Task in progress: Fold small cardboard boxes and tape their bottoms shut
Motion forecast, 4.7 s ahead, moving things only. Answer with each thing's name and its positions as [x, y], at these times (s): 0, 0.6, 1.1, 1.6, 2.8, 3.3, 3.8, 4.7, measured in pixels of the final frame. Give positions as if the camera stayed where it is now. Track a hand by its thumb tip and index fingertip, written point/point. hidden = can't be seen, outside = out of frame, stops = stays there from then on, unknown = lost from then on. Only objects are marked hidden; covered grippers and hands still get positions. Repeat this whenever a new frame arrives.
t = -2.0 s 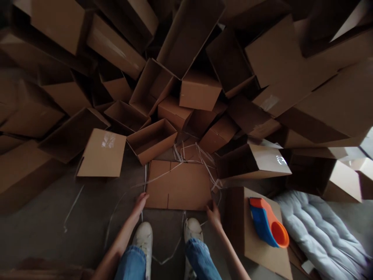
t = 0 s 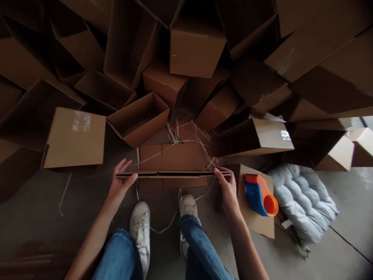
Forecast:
small brown cardboard box: [174, 174] [174, 176] [176, 179] [178, 182] [168, 187] [167, 187] stops
left hand: [137, 172]/[127, 159] [138, 174]/[123, 157] [152, 187]/[134, 160] [142, 207]/[139, 188] [125, 192]/[121, 196] [131, 189]/[133, 182] [145, 185]/[141, 174] [148, 183]/[137, 169]
right hand: [216, 169]/[218, 168] [217, 169]/[220, 169] [220, 173]/[216, 165] [227, 166]/[215, 155] [207, 177]/[202, 158] [203, 178]/[193, 168] [202, 177]/[190, 166] [183, 176]/[188, 165]

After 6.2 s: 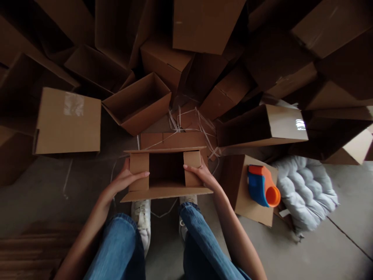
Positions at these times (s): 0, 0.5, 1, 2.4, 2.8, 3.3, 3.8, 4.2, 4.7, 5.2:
left hand: [148, 171]/[140, 156] [147, 172]/[138, 157] [142, 171]/[132, 161] [168, 195]/[167, 191] [166, 191]/[167, 191] [166, 192]/[167, 191] [166, 190]/[166, 190] [166, 190]/[166, 190] [165, 189]/[165, 189] [169, 189]/[165, 189]

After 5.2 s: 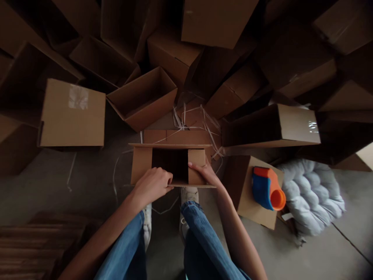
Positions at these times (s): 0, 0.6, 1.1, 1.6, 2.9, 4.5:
small brown cardboard box: [170, 166] [170, 165] [170, 165] [170, 168] [170, 163] [170, 157]
left hand: [172, 186]/[168, 186] [179, 184]/[171, 173] [174, 158]/[169, 160] [167, 165]/[168, 170] [169, 163]/[168, 165] unknown
right hand: [189, 163]/[193, 154] [198, 155]/[195, 151] [216, 155]/[207, 152] [170, 156]/[168, 157] [170, 154]/[170, 158] [171, 146]/[169, 152]

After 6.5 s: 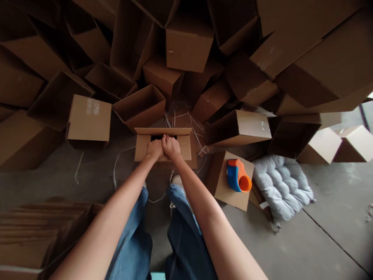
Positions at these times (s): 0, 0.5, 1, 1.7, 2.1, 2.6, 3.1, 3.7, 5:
small brown cardboard box: [163, 145] [163, 139] [168, 124] [162, 138] [162, 136] [160, 137] stops
left hand: [162, 144]/[162, 147] [164, 128]/[162, 128] [169, 119]/[167, 119] [162, 134]/[161, 134] [161, 132]/[160, 132] [160, 133]/[160, 134] [161, 132]/[160, 134] [160, 133]/[160, 134] [162, 133]/[161, 130]
right hand: [164, 136]/[164, 141] [167, 123]/[165, 129] [170, 116]/[168, 120] unknown

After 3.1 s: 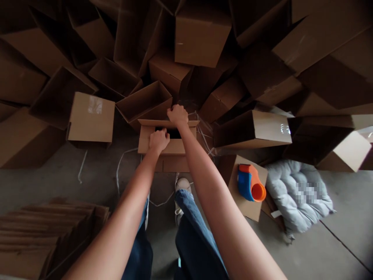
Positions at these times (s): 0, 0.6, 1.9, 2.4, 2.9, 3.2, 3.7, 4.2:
left hand: [166, 134]/[166, 135] [166, 134]/[165, 135] [168, 135]/[167, 130] [170, 133]/[168, 135] [175, 137]/[171, 138] [175, 138]/[173, 138] [166, 129]/[165, 119] [163, 120]/[162, 126]
right hand: [170, 108]/[172, 111] [170, 112]/[172, 113] [168, 123]/[171, 127] [163, 115]/[167, 122] [165, 110]/[170, 117] [165, 110]/[170, 117] [168, 120]/[171, 123] [168, 119]/[171, 123]

